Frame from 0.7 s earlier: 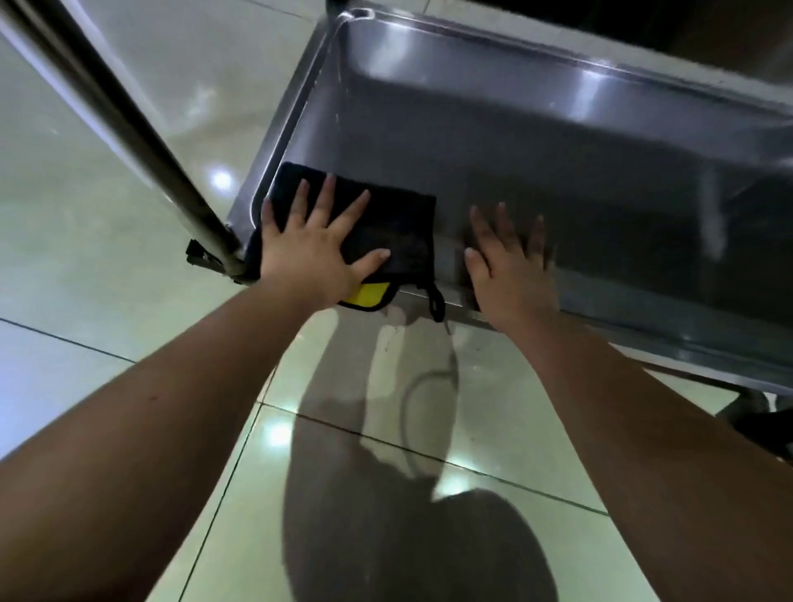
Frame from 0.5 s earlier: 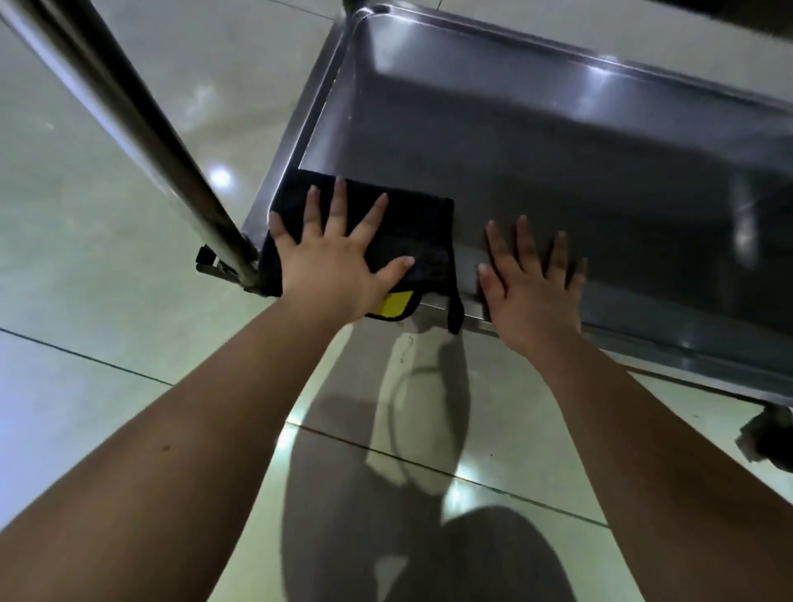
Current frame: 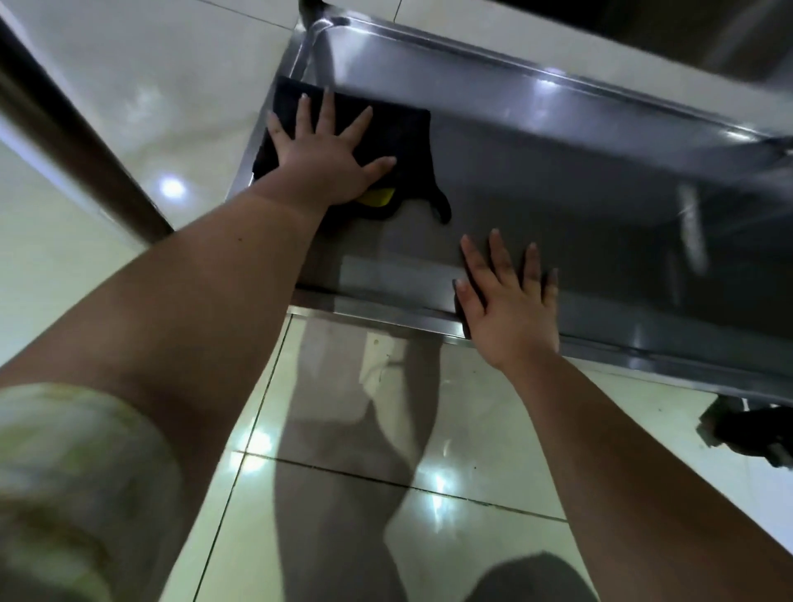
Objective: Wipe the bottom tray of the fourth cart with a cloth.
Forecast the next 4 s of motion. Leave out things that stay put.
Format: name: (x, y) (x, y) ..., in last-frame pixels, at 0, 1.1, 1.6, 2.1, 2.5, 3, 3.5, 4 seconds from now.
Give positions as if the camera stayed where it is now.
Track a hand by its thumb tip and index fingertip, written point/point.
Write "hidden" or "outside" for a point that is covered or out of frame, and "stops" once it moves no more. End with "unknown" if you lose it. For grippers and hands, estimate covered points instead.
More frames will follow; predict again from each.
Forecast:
black and yellow cloth: (349, 146) (475, 206) (471, 289) (615, 326) (623, 326) outside hidden hidden
left hand: (394, 158)/(367, 108) (522, 217)/(497, 164) (515, 306)/(487, 244) (672, 351)/(643, 294) (611, 334)/(624, 303) outside unknown
right hand: (463, 279)/(470, 235) (551, 279)/(564, 238) (564, 295)/(566, 244) (697, 309)/(702, 286) (651, 305)/(659, 263) outside unknown

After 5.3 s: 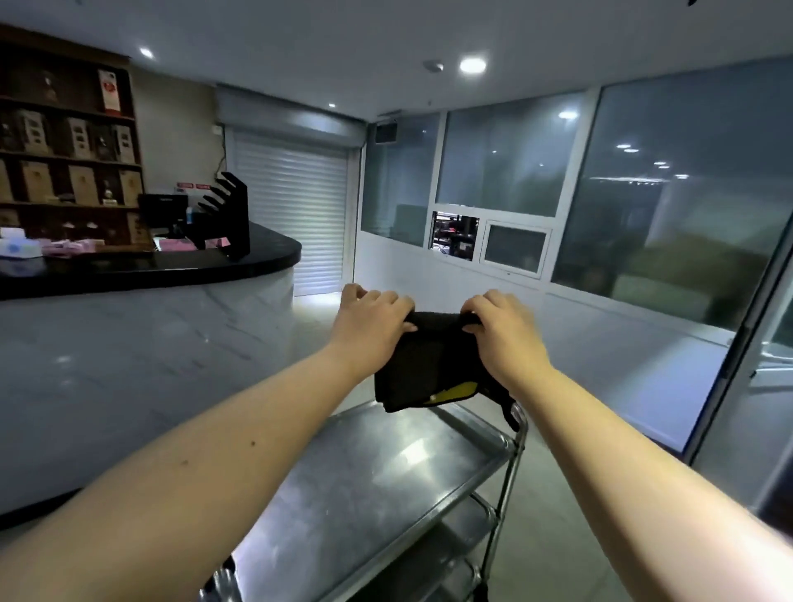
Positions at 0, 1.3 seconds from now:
black and yellow cloth: (437, 360) (470, 378)
left hand: (417, 318)/(410, 311) (455, 366)/(450, 365)
right hand: (472, 324)/(466, 316) (464, 365)/(461, 361)

